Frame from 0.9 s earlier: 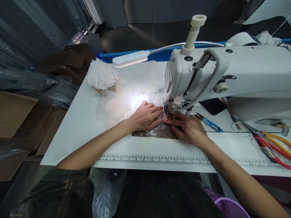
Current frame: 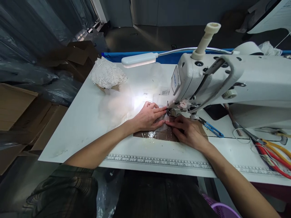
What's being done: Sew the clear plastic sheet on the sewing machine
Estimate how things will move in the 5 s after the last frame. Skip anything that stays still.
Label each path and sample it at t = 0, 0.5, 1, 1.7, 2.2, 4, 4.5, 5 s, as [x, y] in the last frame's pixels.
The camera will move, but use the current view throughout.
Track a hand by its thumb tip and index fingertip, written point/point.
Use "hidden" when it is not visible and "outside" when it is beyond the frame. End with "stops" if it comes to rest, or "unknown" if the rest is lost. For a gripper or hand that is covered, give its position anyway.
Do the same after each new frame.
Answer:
translucent sheet piece: [158, 124] [159, 125] [160, 127] [160, 126] [161, 123] [160, 112] [159, 105] [157, 89]
left hand: [165, 121]/[167, 113] [163, 123]/[163, 121] [161, 133]/[164, 129] [161, 134]/[165, 130] [161, 130]/[166, 125] [164, 127]/[167, 113] [165, 108]/[163, 108] [153, 93]/[153, 94]
right hand: [174, 129]/[166, 123] [174, 128]/[166, 124] [174, 129]/[166, 123] [174, 129]/[166, 124] [173, 125]/[167, 119] [185, 124]/[184, 118] [188, 124]/[185, 118] [187, 128]/[183, 123]

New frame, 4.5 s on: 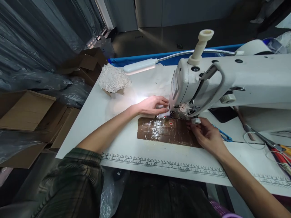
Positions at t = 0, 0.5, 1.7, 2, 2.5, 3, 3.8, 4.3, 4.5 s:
translucent sheet piece: [162, 107] [160, 91] hidden hidden hidden hidden hidden hidden hidden
translucent sheet piece: hidden hidden [157, 143] [153, 126] [153, 130] [159, 135] [176, 140] [172, 147] [162, 150]
left hand: [167, 110]/[166, 110] [156, 96]/[156, 96] [163, 133]/[148, 139] [166, 117]/[151, 121] [149, 125]/[150, 117] [161, 134]/[160, 134] [168, 138]/[168, 133] [176, 147]/[174, 144] [161, 138]/[161, 131]
right hand: [192, 126]/[189, 120] [191, 131]/[186, 126] [187, 134]/[182, 129] [188, 134]/[182, 129] [187, 136]/[180, 131] [169, 148]/[167, 125] [188, 135]/[182, 130] [176, 153]/[167, 132] [173, 151]/[161, 141]

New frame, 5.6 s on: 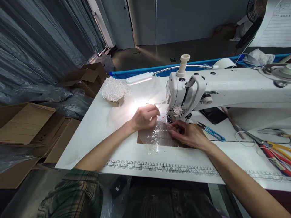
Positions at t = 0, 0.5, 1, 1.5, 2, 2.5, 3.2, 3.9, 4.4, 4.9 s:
left hand: [155, 118]/[160, 119] [167, 136]/[167, 124] [162, 128]/[164, 119] [166, 133]/[165, 132] [165, 135]/[164, 135] [165, 134]/[165, 135] [166, 136]/[164, 137] [165, 136]/[164, 137] [165, 136]/[164, 135] [165, 130]/[165, 128]
right hand: [171, 132]/[171, 130] [172, 131]/[172, 130] [173, 132]/[170, 129] [176, 131]/[171, 129] [173, 130]/[167, 125] [175, 132]/[167, 127] [178, 134]/[168, 129] [176, 132]/[167, 128] [176, 138]/[167, 136] [177, 137]/[168, 135]

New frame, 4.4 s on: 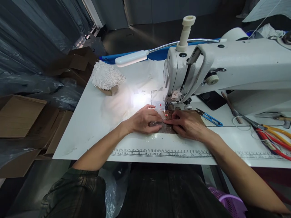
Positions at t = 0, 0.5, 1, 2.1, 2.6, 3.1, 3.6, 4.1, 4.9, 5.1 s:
translucent sheet piece: [157, 121] [157, 122] [157, 122] [158, 119] [158, 121] [158, 121] [158, 120] [159, 119] [158, 116] [159, 116]
left hand: [162, 124]/[161, 123] [162, 119]/[162, 116] [163, 120]/[164, 114] [163, 115]/[165, 109] [162, 116]/[164, 113] [161, 121]/[162, 122] stops
right hand: [173, 126]/[164, 124] [174, 125]/[165, 123] [173, 125]/[164, 122] [172, 122]/[165, 119] [173, 122]/[165, 118] [173, 121]/[165, 118] [173, 122]/[165, 118] [176, 120]/[167, 115] [173, 121]/[165, 117] [173, 120]/[166, 116]

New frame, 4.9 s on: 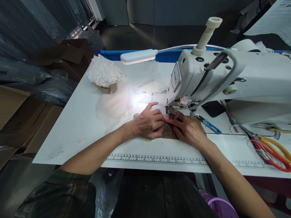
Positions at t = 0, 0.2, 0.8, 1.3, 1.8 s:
translucent sheet piece: [159, 120] [159, 119] [159, 115] [159, 110] [158, 108]
left hand: [164, 129]/[163, 127] [163, 128]/[164, 125] [164, 126]/[165, 119] [164, 126]/[165, 115] [164, 126]/[165, 114]
right hand: [174, 126]/[166, 121] [174, 124]/[166, 120] [173, 124]/[167, 117] [175, 122]/[169, 116] [178, 116]/[179, 115]

